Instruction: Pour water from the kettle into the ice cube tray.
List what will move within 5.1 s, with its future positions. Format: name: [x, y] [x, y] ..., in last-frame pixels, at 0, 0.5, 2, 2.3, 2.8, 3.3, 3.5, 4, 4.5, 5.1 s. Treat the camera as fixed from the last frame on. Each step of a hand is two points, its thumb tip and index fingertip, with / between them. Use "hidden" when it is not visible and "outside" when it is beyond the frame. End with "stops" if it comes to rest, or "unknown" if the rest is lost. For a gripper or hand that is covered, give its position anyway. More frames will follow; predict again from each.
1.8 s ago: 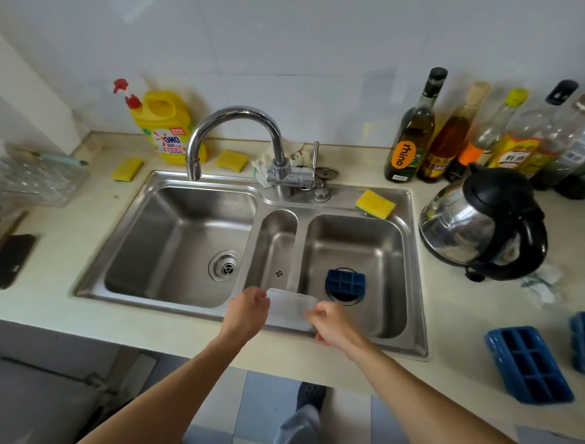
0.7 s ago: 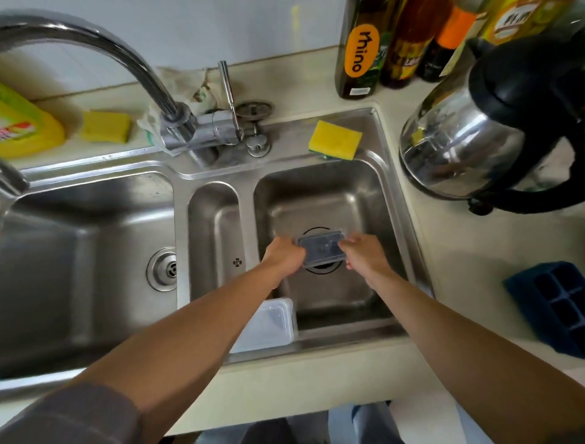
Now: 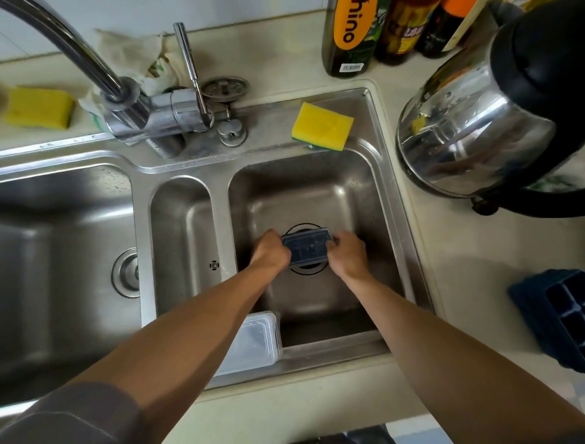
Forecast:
clear plastic tray lid: [306, 246] [307, 244] [411, 255] [406, 247] [425, 220] [455, 257] [464, 270] [495, 266] [379, 215] [406, 217]
blue ice cube tray: [306, 248] [307, 247] [401, 251] [398, 244] [416, 217] [444, 254] [452, 266] [481, 263] [373, 216] [399, 218]
left hand: [283, 248]/[282, 243] [282, 240]/[279, 243] [360, 173]/[357, 212] [363, 164]/[348, 203] [365, 129]/[350, 177] [438, 149]/[414, 210] [449, 153]/[428, 212] [510, 136]/[418, 176] [370, 102]/[326, 144] [414, 105]/[368, 128]
right hand: [331, 241]/[325, 240] [332, 241]/[328, 249] [413, 175]/[421, 236] [421, 172]/[409, 182] [460, 142]/[432, 225] [483, 115]/[420, 209] [503, 116]/[426, 216] [570, 47]/[510, 205] [393, 202]/[368, 192] [399, 246]/[374, 200]

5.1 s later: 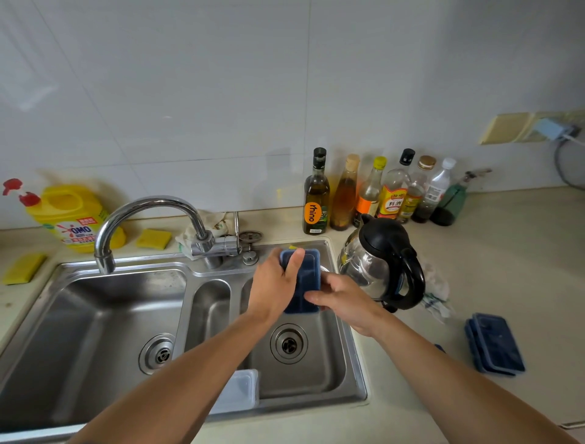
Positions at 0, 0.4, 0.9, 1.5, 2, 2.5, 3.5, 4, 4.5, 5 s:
clear plastic tray lid: [302, 280] [306, 278] [322, 320] [318, 305] [408, 337] [516, 351] [509, 336] stops
blue ice cube tray: [302, 282] [306, 280] [322, 322] [318, 307] [407, 339] [514, 352] [506, 338] stops
blue ice cube tray: [439, 348] [439, 348] [439, 348] [439, 348] [439, 348] [439, 348] [439, 348] [491, 397] [492, 391] [479, 377]
left hand: [300, 249]/[296, 255] [289, 265]/[295, 284] [314, 294]/[306, 315] [307, 286]/[304, 303] [396, 328]/[399, 343] [499, 349]/[506, 352] [431, 331]/[438, 334] [417, 364]/[419, 356] [415, 365]/[422, 360] [416, 361]/[422, 359]
right hand: [305, 294]/[299, 280] [309, 273]/[308, 288] [311, 274]/[324, 299] [330, 286]/[331, 308] [415, 347]/[416, 348] [542, 367]/[530, 356] [502, 351]/[493, 354] [479, 396]/[491, 402] [489, 386]/[489, 387] [491, 379]/[491, 382]

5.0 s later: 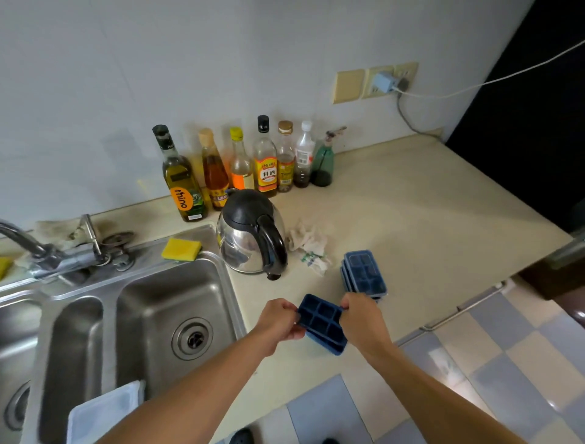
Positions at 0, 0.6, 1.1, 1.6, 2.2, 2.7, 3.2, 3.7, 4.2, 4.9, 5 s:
blue ice cube tray: [323, 319] [183, 320] [182, 331] [183, 332] [177, 342] stops
steel kettle with black handle: [250, 233] [250, 233] [250, 233] [250, 233] [250, 233] [249, 233] [246, 250] [250, 303] [222, 336] [207, 340] [205, 341]
left hand: [293, 318]/[298, 315] [161, 326]/[166, 325] [166, 339]/[170, 340] [166, 343]/[171, 344] [182, 309]/[187, 308] [195, 308]/[204, 309] [195, 310]/[203, 312] [200, 322]/[211, 320] [172, 356]/[196, 360] [159, 367]/[181, 373] [158, 368]/[177, 376]
right hand: [351, 314]/[348, 318] [203, 303]/[205, 294] [202, 324]/[201, 317] [205, 327]/[199, 319] [257, 259]/[261, 279] [269, 220]/[263, 246] [263, 244]/[255, 274] [264, 286]/[268, 325] [222, 311]/[238, 346] [180, 307]/[208, 343] [179, 307]/[208, 343]

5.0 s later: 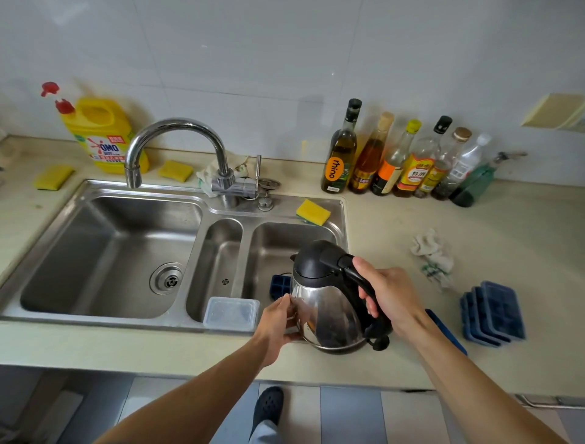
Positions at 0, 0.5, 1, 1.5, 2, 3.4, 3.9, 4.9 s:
steel kettle with black handle: [329, 297] [329, 298] [329, 299] [330, 300] [333, 304] [349, 308] [357, 311] [357, 303]
left hand: [286, 298]/[305, 312] [286, 300]/[303, 311] [286, 300]/[304, 311] [287, 301]/[305, 313] [287, 305]/[303, 321] [301, 308]/[317, 319] [308, 308]/[324, 319] [307, 300]/[323, 310]
right hand: [356, 257]/[361, 297] [350, 255]/[356, 295] [349, 256]/[355, 294] [350, 255]/[356, 295] [352, 259]/[361, 299] [372, 261]/[378, 302] [384, 264]/[391, 306] [386, 254]/[389, 296]

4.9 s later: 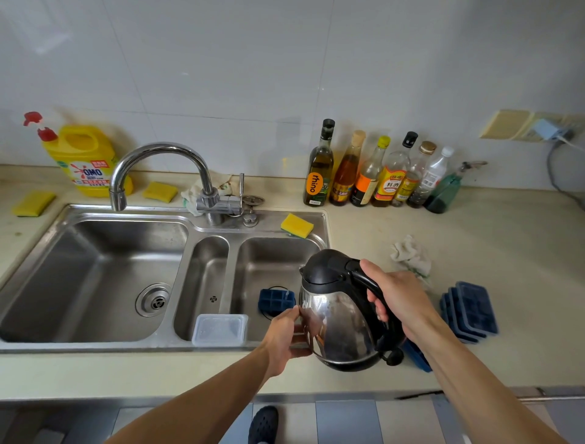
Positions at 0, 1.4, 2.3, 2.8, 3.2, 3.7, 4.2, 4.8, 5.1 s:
steel kettle with black handle: [341, 309] [338, 292] [371, 228] stops
clear plastic tray lid: [219, 330] [219, 330] [219, 330] [219, 330] [219, 330] [223, 331] [231, 316] [280, 303] [277, 305]
left hand: [294, 310]/[309, 319] [294, 289]/[306, 297] [348, 219]/[348, 213] [332, 225]/[332, 223] [231, 279]/[234, 289] [191, 327]/[197, 326] [200, 309]/[204, 308] [258, 291]/[264, 288] [259, 294]/[262, 290]
right hand: [362, 260]/[368, 300] [372, 252]/[370, 291] [406, 220]/[390, 242] [390, 220]/[392, 228] [290, 280]/[294, 288] [242, 329]/[245, 336] [253, 312]/[254, 310] [297, 304]/[298, 301] [290, 308]/[293, 302]

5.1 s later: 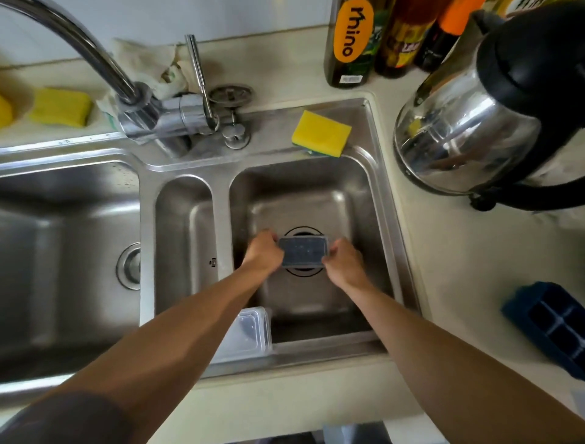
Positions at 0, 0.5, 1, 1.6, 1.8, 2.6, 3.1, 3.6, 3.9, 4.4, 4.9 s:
blue ice cube tray: [303, 252] [303, 251] [302, 251] [315, 243] [332, 249] [376, 272] [369, 283] [394, 249] [378, 244] [386, 267] [394, 263]
clear plastic tray lid: [303, 251] [303, 252] [303, 252] [312, 240] [325, 242] [357, 253] [353, 264] [375, 232] [359, 227] [366, 246] [375, 241]
left hand: [276, 248]/[279, 242] [277, 243]/[277, 242] [275, 243]/[278, 246] [289, 197]/[283, 222] [307, 202]/[301, 235] [342, 220]/[336, 249] [336, 231]/[330, 234] [377, 182]/[350, 218] [340, 182]/[336, 203] [364, 193]/[359, 219] [383, 209]/[361, 235]
right hand: [324, 259]/[327, 251] [327, 246]/[327, 247] [328, 244]/[323, 247] [335, 246]/[337, 247] [358, 250]/[360, 257] [405, 209]/[409, 268] [386, 218]/[386, 260] [434, 199]/[403, 244] [406, 198]/[386, 248] [399, 203]/[389, 263] [424, 179]/[387, 232]

